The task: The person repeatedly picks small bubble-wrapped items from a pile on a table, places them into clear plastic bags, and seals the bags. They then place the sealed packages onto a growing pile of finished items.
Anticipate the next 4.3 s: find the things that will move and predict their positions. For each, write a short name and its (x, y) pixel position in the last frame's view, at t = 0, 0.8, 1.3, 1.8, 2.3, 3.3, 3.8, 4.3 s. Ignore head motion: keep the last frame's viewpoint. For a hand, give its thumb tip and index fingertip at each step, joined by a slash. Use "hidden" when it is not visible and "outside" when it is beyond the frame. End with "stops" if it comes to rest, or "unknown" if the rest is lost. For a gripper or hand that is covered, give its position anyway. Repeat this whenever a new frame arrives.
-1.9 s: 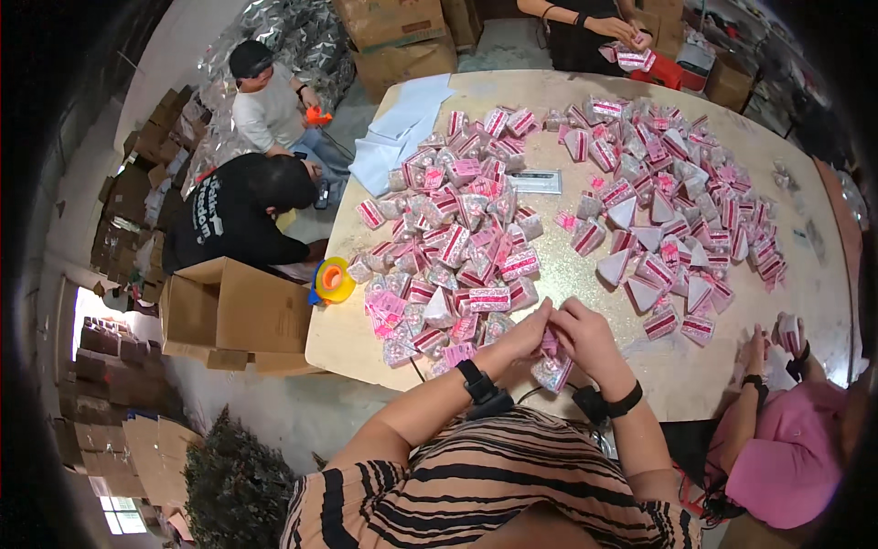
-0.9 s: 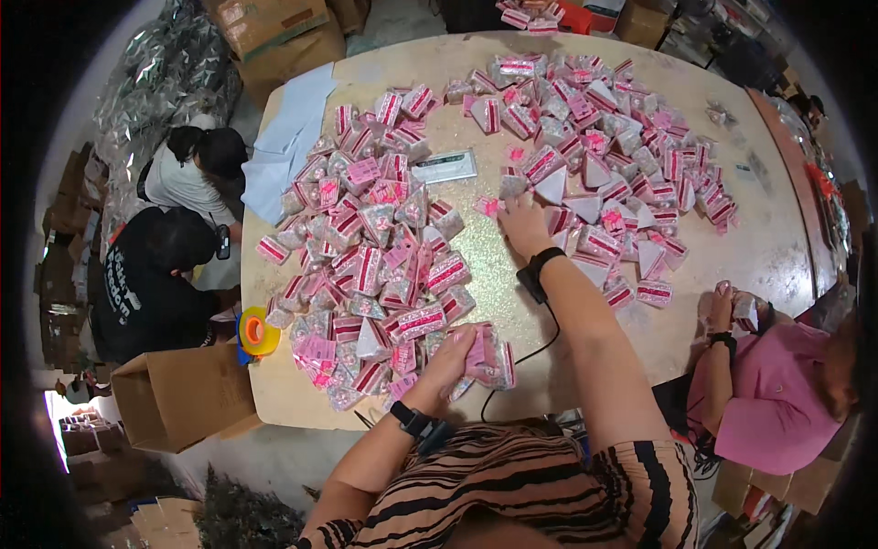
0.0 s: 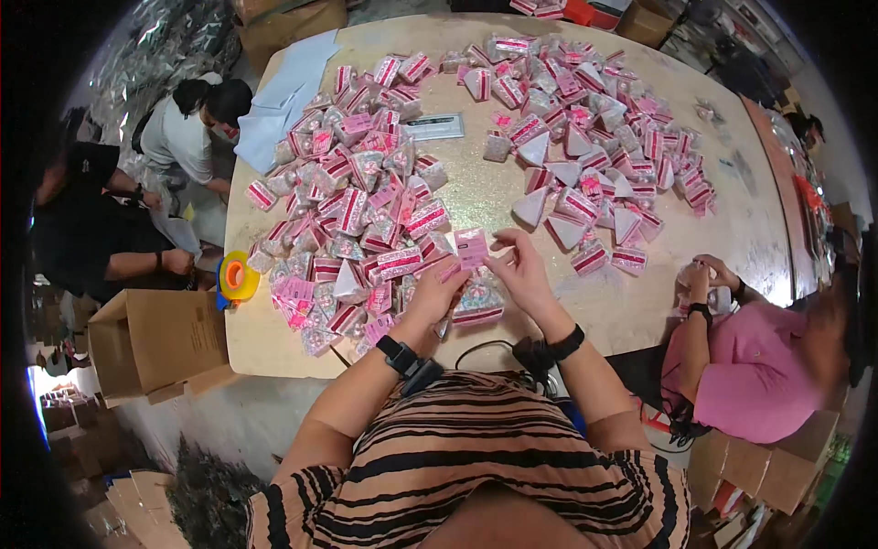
bunch of pink tagged cake-slice packets: (475, 288) (487, 299) (487, 311) (490, 313) (470, 308) (488, 302) (464, 281) (462, 287)
wrapped pink cake-slice packet: (590, 258) (590, 258) (590, 258) (590, 258) (590, 258) (558, 267) (487, 309) (476, 301)
left hand: (468, 269)/(472, 267) (494, 308)/(482, 275) (464, 265)/(482, 281) (499, 282)/(500, 274) (475, 263)/(483, 261) (483, 251)/(493, 273) (442, 237)/(482, 265) (425, 233)/(467, 256)
right hand: (484, 267)/(489, 244) (496, 290)/(493, 281) (492, 293)/(495, 281) (498, 277)/(501, 267) (466, 309)/(471, 255) (571, 261)/(582, 245) (491, 302)/(498, 277) (486, 289)/(499, 271)

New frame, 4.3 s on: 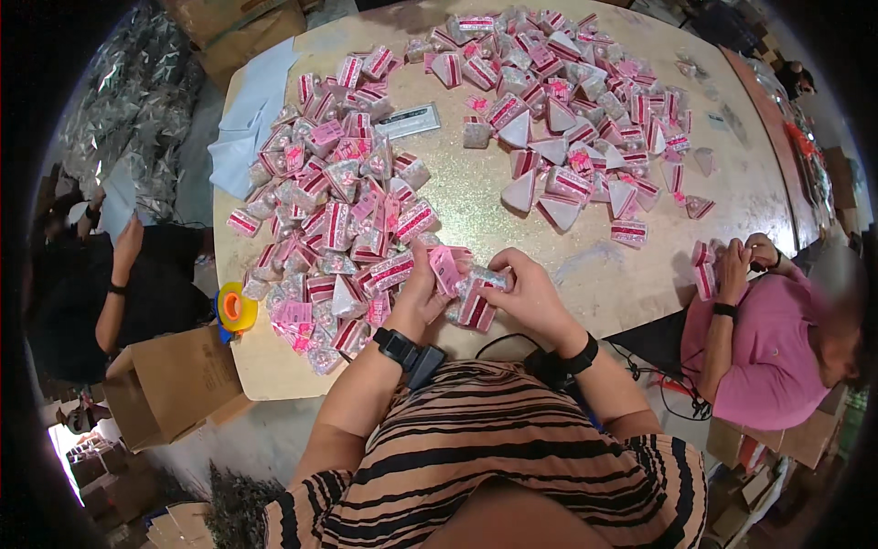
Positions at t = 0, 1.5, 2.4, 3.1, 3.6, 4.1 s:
bunch of pink tagged cake-slice packets: (461, 288) (465, 288) (484, 339) (470, 354) (477, 350) (493, 336)
left hand: (415, 236)/(461, 253) (462, 254)/(472, 254) (459, 259)/(488, 281) (459, 286)/(474, 295) (476, 310)/(483, 304) (492, 312)/(498, 302)
right hand: (485, 289)/(496, 268) (490, 331)/(476, 291) (480, 312)/(485, 285) (475, 344)/(473, 315) (475, 338)/(473, 311) (520, 298)/(520, 273)

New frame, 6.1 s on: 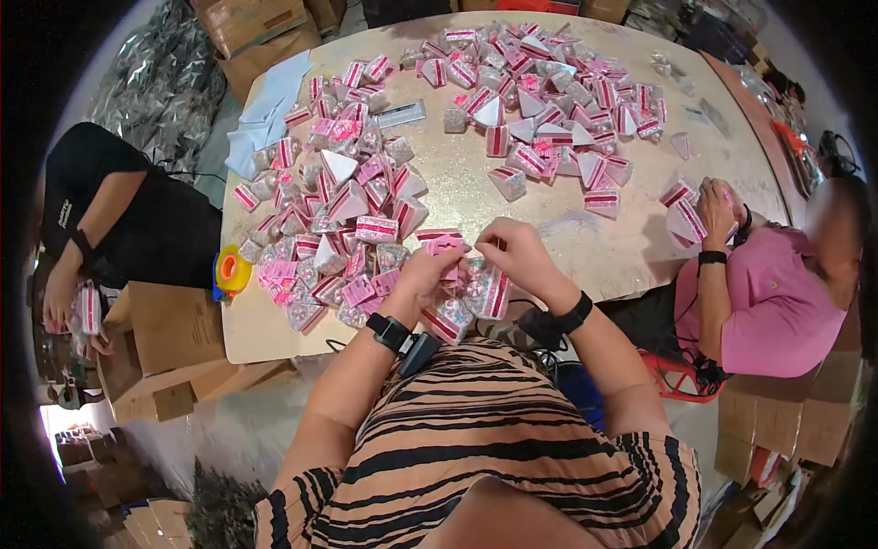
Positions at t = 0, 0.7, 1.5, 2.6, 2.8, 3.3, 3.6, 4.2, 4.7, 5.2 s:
right hand: (482, 248)/(485, 243) (454, 255)/(458, 250) (459, 257)/(456, 251) (462, 255)/(467, 251) (462, 253)/(466, 249) (463, 247)/(468, 244) (467, 245)/(472, 241) (464, 248)/(468, 243) (463, 252)/(466, 246) (468, 239)/(466, 232)

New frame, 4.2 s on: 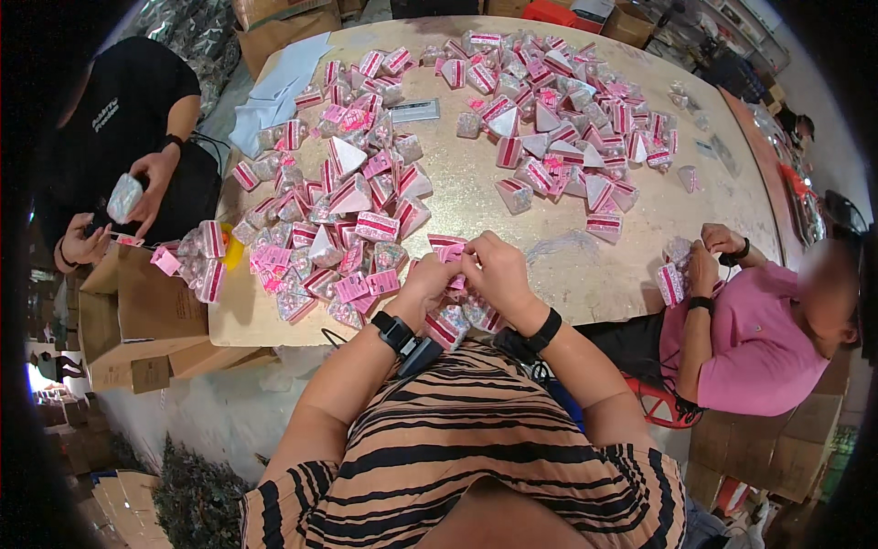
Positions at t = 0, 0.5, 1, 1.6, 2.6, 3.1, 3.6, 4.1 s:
bunch of pink tagged cake-slice packets: (457, 302) (455, 303) (456, 289) (452, 288) (462, 281) (462, 285) (462, 277) (462, 285)
left hand: (468, 261)/(470, 263) (467, 264)/(474, 260) (471, 266)/(474, 255) (460, 251)/(467, 244) (447, 233)/(451, 234) (457, 235)/(452, 237) (446, 237)/(443, 241) (470, 235)/(469, 242)
right hand: (466, 258)/(471, 254) (465, 261)/(468, 256) (472, 249)/(469, 241) (472, 242)/(474, 240) (483, 254)/(486, 255) (468, 246)/(470, 243) (515, 239)/(518, 237) (479, 241)/(483, 238)

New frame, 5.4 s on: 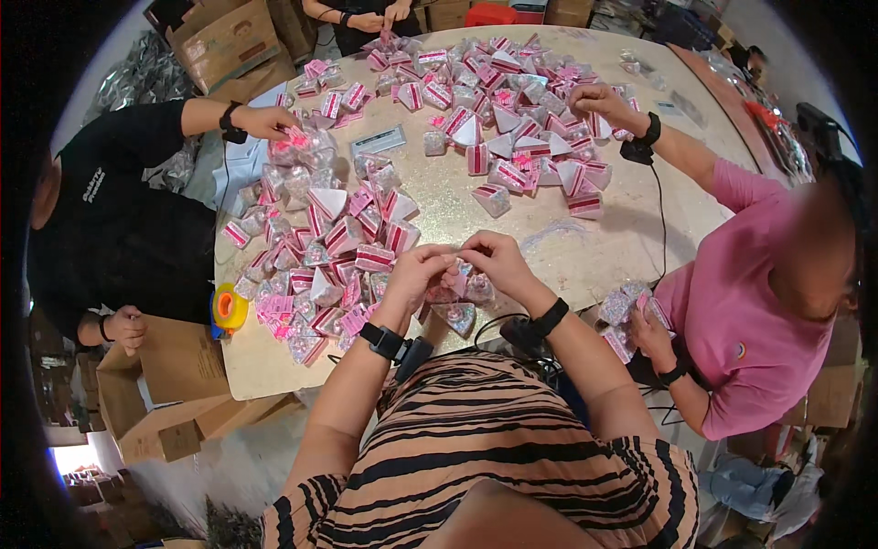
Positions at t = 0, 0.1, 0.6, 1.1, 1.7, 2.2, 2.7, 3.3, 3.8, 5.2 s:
bunch of pink tagged cake-slice packets: (460, 292) (459, 292) (459, 295) (456, 296) (452, 298) (455, 293) (454, 300) (453, 303) (449, 299) (413, 283)
left hand: (450, 257)/(454, 249) (449, 256)/(453, 239) (447, 260)/(448, 235) (448, 261)/(450, 248) (444, 263)/(450, 260) (444, 257)/(452, 259) (442, 258)/(447, 261) (449, 268)/(446, 270) (447, 265)/(452, 270) (362, 224)/(368, 226)
right hand: (463, 256)/(463, 255) (463, 255)/(461, 256) (457, 259)/(453, 260) (456, 253)/(455, 254) (454, 265)/(456, 260) (467, 253)/(467, 253) (455, 263)/(458, 260) (459, 267)/(460, 265) (455, 268)/(455, 266) (445, 226)/(437, 232)

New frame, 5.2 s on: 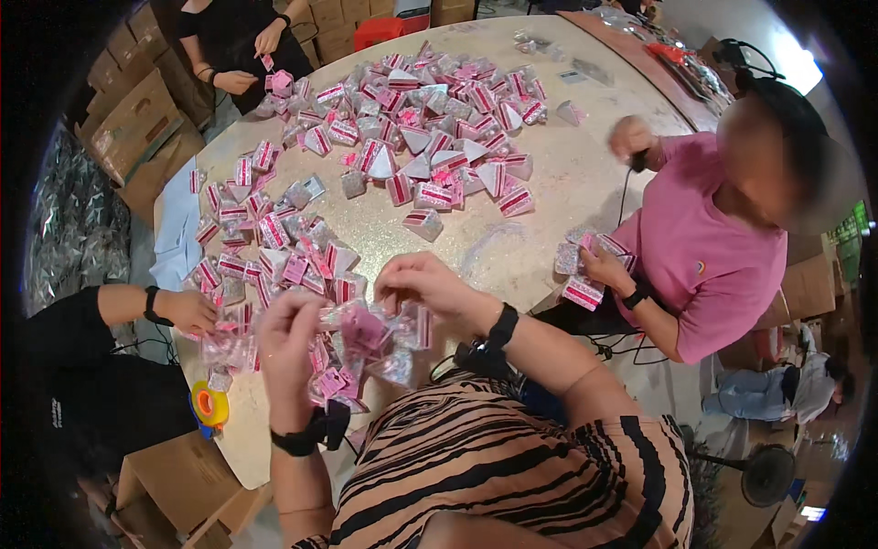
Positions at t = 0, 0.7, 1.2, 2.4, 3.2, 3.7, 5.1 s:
bunch of pink tagged cake-slice packets: (376, 339) (328, 359) stops
wrapped pink cake-slice packet: (423, 224) (423, 224) (423, 224) (423, 224) (409, 230) (413, 293) (383, 297)
wrapped pink cake-slice packet: (435, 196) (435, 196) (435, 196) (435, 196) (435, 196) (435, 196) (406, 212)
left hand: (312, 304)/(317, 304) (251, 344)/(254, 345) (268, 344)/(265, 336) (355, 309)/(354, 304) (370, 265)/(399, 278) (400, 267)/(402, 267) (363, 265)/(382, 277)
right hand: (388, 275)/(383, 283) (457, 287)/(458, 292) (508, 267)/(507, 268) (522, 268)/(511, 251) (420, 241)/(418, 216) (442, 289)/(414, 280) (405, 243)/(403, 240)

